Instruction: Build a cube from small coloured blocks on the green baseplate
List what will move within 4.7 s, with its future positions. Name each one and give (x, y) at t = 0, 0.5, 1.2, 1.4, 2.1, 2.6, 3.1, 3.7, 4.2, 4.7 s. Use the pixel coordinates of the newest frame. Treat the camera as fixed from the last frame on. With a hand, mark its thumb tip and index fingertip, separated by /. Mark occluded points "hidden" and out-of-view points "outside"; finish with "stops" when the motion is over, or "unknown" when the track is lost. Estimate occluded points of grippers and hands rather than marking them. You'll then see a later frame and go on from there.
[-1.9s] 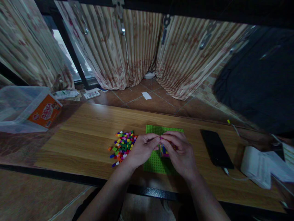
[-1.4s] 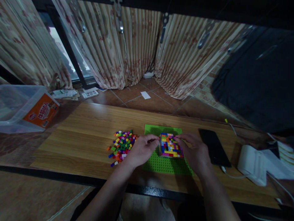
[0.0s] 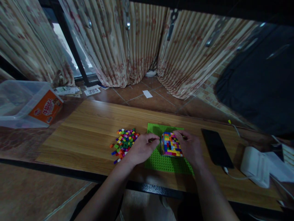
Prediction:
small red block: hidden hidden hidden hidden hidden hidden (139, 148) (178, 141) (173, 138) (173, 138)
left hand: (160, 142)/(163, 142) (145, 130)/(147, 129) (131, 124)/(134, 124) (131, 124)/(134, 125) (133, 126)/(137, 127) (134, 126)/(138, 127) (135, 126)/(138, 125) (140, 127)/(142, 127) stops
right hand: (175, 132)/(172, 134) (182, 131)/(179, 132) (132, 168)/(134, 157) (133, 163)/(133, 157) (140, 152)/(138, 150) (135, 157)/(132, 154) (142, 151)/(139, 149) (179, 140)/(177, 138) (175, 139)/(172, 140) (181, 133)/(180, 130)

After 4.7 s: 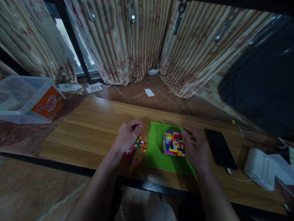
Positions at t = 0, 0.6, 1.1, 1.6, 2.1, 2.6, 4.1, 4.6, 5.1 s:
small magenta block: (136, 160) (136, 160) (136, 160) (142, 154) (149, 146) (177, 137) stops
left hand: (143, 126)/(145, 126) (142, 126)/(144, 126) (140, 125)/(143, 125) (137, 124)/(141, 125) (138, 124)/(141, 124) (140, 125)/(143, 125) (139, 126)/(143, 127) (138, 126)/(142, 126) (132, 124)/(137, 124)
right hand: (184, 132)/(182, 129) (175, 132)/(173, 133) (180, 135)/(178, 131) (133, 162)/(133, 164) (154, 152)/(146, 147) (180, 138)/(179, 139) (178, 134)/(176, 134) (188, 132)/(182, 132) (150, 155)/(145, 152)

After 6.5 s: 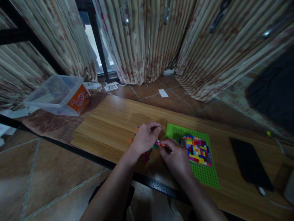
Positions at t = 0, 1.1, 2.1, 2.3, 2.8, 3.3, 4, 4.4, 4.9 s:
small orange block: (163, 145) (200, 135) (195, 142) (196, 142) (197, 143) (198, 145) hidden hidden hidden
left hand: (160, 128)/(164, 128) (171, 129)/(177, 130) (191, 136)/(189, 137) (191, 136)/(189, 138) (190, 137)/(189, 138) (190, 137)/(189, 139) (188, 136)/(189, 138) stops
right hand: (162, 146)/(159, 145) (203, 137)/(201, 131) (200, 145)/(192, 141) (201, 145)/(194, 140) (200, 145)/(193, 141) (203, 145)/(197, 140) (199, 140)/(198, 136) (197, 139)/(195, 136) (195, 140)/(195, 136)

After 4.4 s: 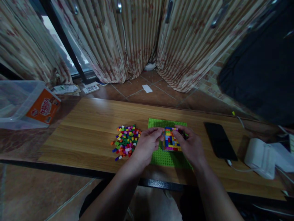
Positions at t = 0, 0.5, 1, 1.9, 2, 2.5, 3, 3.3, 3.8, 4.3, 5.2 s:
small orange block: hidden hidden hidden hidden hidden (156, 135) (169, 132) (183, 130) (174, 136) (174, 136) hidden
left hand: (164, 130)/(166, 132) (163, 130)/(166, 131) (166, 130)/(167, 134) (163, 131)/(166, 133) (159, 127)/(162, 129) (147, 118)/(163, 121) (149, 120)/(162, 123) (157, 128)/(160, 129) stops
right hand: (174, 131)/(174, 127) (172, 132)/(173, 128) (171, 131)/(172, 129) (171, 131)/(171, 129) (174, 129)/(172, 129) (163, 138)/(158, 132) (170, 134)/(168, 131) (184, 134)/(180, 131) (176, 137)/(173, 133) (175, 136)/(174, 132) (173, 131)/(173, 129)

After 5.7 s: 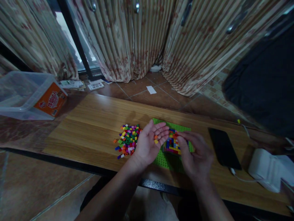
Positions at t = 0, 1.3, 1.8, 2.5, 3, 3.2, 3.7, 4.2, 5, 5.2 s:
small yellow block: (156, 142) (185, 136) (180, 138) (179, 139) hidden hidden hidden hidden hidden hidden
small orange block: (156, 138) hidden hidden (155, 140) (156, 137) (158, 139) (185, 133) (184, 132) (181, 133) (181, 133)
left hand: (153, 119)/(165, 125) (164, 132)/(167, 133) (163, 131)/(166, 133) (163, 129)/(166, 131) (156, 121)/(167, 126) (157, 120)/(169, 126) (159, 121)/(166, 127) (166, 126)/(167, 130) (167, 129)/(166, 131) (168, 129)/(167, 132)
right hand: (180, 138)/(176, 136) (186, 138)/(185, 137) (181, 138)/(182, 137) (181, 137)/(183, 135) (178, 140)/(175, 135) (163, 143)/(159, 137) (187, 133)/(185, 133) (186, 131)/(184, 130) (182, 132)/(180, 132) (182, 132)/(180, 132)

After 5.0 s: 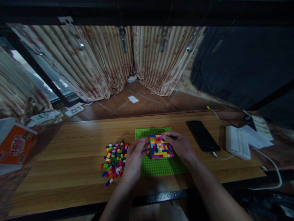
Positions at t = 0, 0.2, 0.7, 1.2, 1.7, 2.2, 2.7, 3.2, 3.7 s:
small dark green block: hidden hidden hidden hidden hidden (125, 161) (114, 155) (90, 154) (100, 155)
left hand: (145, 139)/(148, 141) (147, 139)/(148, 141) (125, 135)/(128, 136) (98, 139)/(101, 138) (101, 140)/(104, 138) (106, 141)/(108, 141) (116, 139)/(121, 142) (89, 148)/(89, 143) (100, 144)/(99, 142)
right hand: (161, 136)/(161, 136) (161, 136)/(161, 136) (171, 130)/(172, 130) (133, 164)/(128, 162) (125, 162)/(122, 162) (127, 161)/(125, 165) (119, 154)/(115, 154) (121, 159)/(118, 155) (120, 155)/(118, 153)

